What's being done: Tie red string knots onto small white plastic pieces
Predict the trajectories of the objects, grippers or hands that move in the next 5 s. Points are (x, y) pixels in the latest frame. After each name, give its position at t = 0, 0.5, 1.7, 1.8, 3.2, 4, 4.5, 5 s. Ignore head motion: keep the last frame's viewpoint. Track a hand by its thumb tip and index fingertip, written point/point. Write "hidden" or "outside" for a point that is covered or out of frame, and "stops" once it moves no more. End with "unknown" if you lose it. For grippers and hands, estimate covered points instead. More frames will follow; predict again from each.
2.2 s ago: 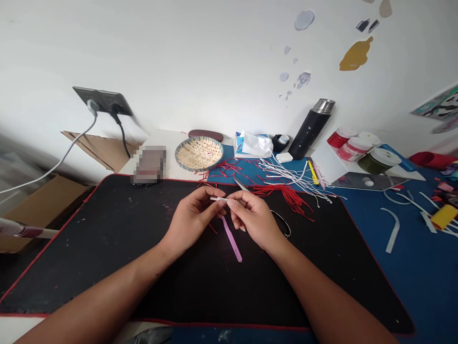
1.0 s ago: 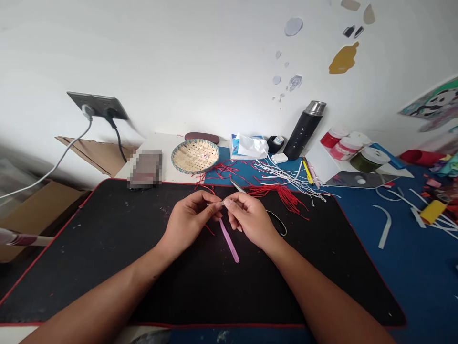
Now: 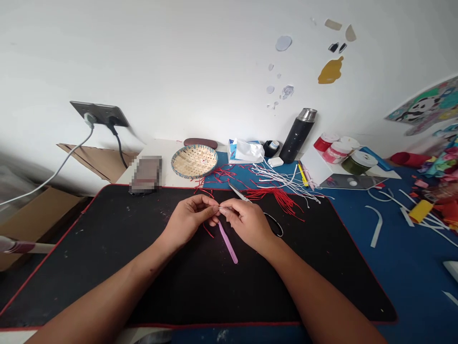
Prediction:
right hand: (222, 209)/(218, 212) (225, 208)/(218, 211) (225, 206)/(219, 209) (224, 206)/(218, 209) (223, 206)/(222, 213) (222, 207)/(220, 213) (257, 190)/(255, 196) (273, 191)/(271, 191)

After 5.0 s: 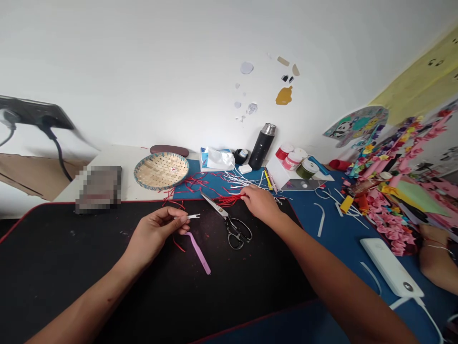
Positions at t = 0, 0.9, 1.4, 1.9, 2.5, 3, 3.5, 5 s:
short red string: (236, 198) (226, 215) (200, 243) (204, 245) (189, 236) (189, 229) (188, 231) (186, 223)
right hand: (243, 196)/(242, 197) (223, 195)/(224, 198) (190, 218)/(192, 218) (193, 224)/(194, 227) (190, 239)/(193, 241) (188, 244)/(192, 243) (187, 244)/(196, 256) (185, 237)/(193, 249)

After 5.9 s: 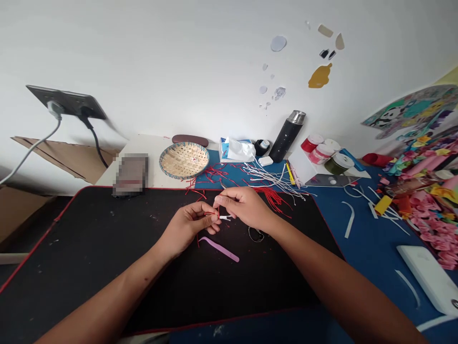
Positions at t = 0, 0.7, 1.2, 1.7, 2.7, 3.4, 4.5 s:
small white piece with red string knots: (223, 217) (215, 205) (212, 202) (215, 206) stops
short red string: (218, 212) (211, 207) (210, 211) (211, 207) (211, 208) (210, 214) (208, 202)
left hand: (221, 218)/(218, 218) (213, 205)/(209, 206) (209, 203)/(206, 204) (214, 206)/(210, 206) (211, 203)/(207, 205) (213, 206)/(210, 207) (212, 207)/(205, 206)
right hand: (216, 197)/(214, 209) (212, 210)/(214, 222) (210, 219)/(209, 231) (209, 214)/(209, 215) (207, 216)/(215, 235) (197, 223)/(196, 239) (223, 208)/(220, 204)

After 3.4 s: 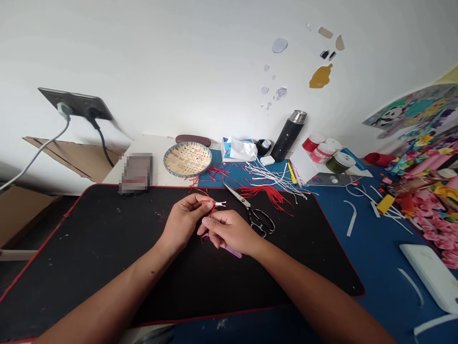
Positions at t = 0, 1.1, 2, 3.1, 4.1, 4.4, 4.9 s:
small white piece with red string knots: (218, 204) (217, 204) (213, 208) (216, 210) (213, 213) (214, 213) (217, 212)
short red string: (213, 210) (211, 199) (211, 197) (213, 206) (210, 210) stops
left hand: (216, 203)/(213, 204) (215, 204)/(208, 203) (220, 209)/(214, 211) (224, 212)/(216, 212) (220, 215)/(216, 214) (217, 217)/(216, 215) (222, 214)/(217, 208)
right hand: (201, 219)/(199, 235) (226, 205)/(222, 202) (214, 205)/(214, 206) (215, 209)/(216, 209) (215, 213)/(210, 211) stops

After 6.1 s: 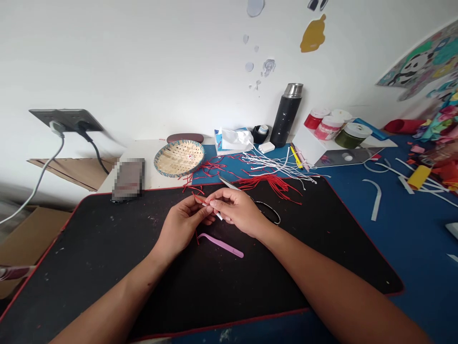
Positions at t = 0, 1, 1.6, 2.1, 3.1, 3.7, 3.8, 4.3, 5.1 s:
right hand: (209, 202)/(208, 203) (209, 207)/(210, 198) (216, 207)/(207, 204) (215, 206)/(210, 205) (213, 207)/(207, 201) (214, 207)/(208, 203) (215, 206)/(208, 203) (217, 208)/(210, 208) (210, 208)/(210, 210)

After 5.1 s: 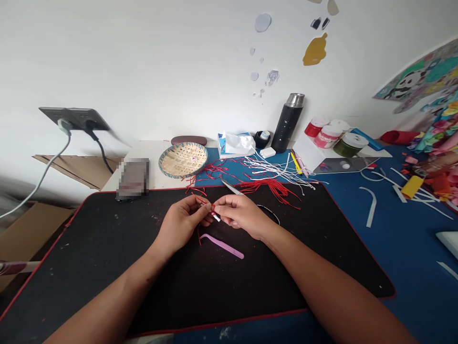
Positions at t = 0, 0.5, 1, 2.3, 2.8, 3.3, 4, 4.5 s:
small white piece with red string knots: (215, 215) (215, 216) (215, 215) (215, 216) (217, 216) (217, 217) (209, 208) (205, 203)
left hand: (216, 203)/(211, 209) (216, 203)/(212, 209) (216, 204)/(212, 209) (216, 206)/(213, 210) (215, 209)/(214, 211) (218, 208)/(214, 211) (207, 199)/(203, 202) (206, 195)/(201, 199)
right hand: (213, 209)/(213, 212) (213, 212)/(213, 212) (212, 207)/(214, 211) (210, 205)/(214, 211) (212, 203)/(215, 209) (215, 200)/(218, 204) (210, 205)/(214, 209) (211, 203)/(214, 208)

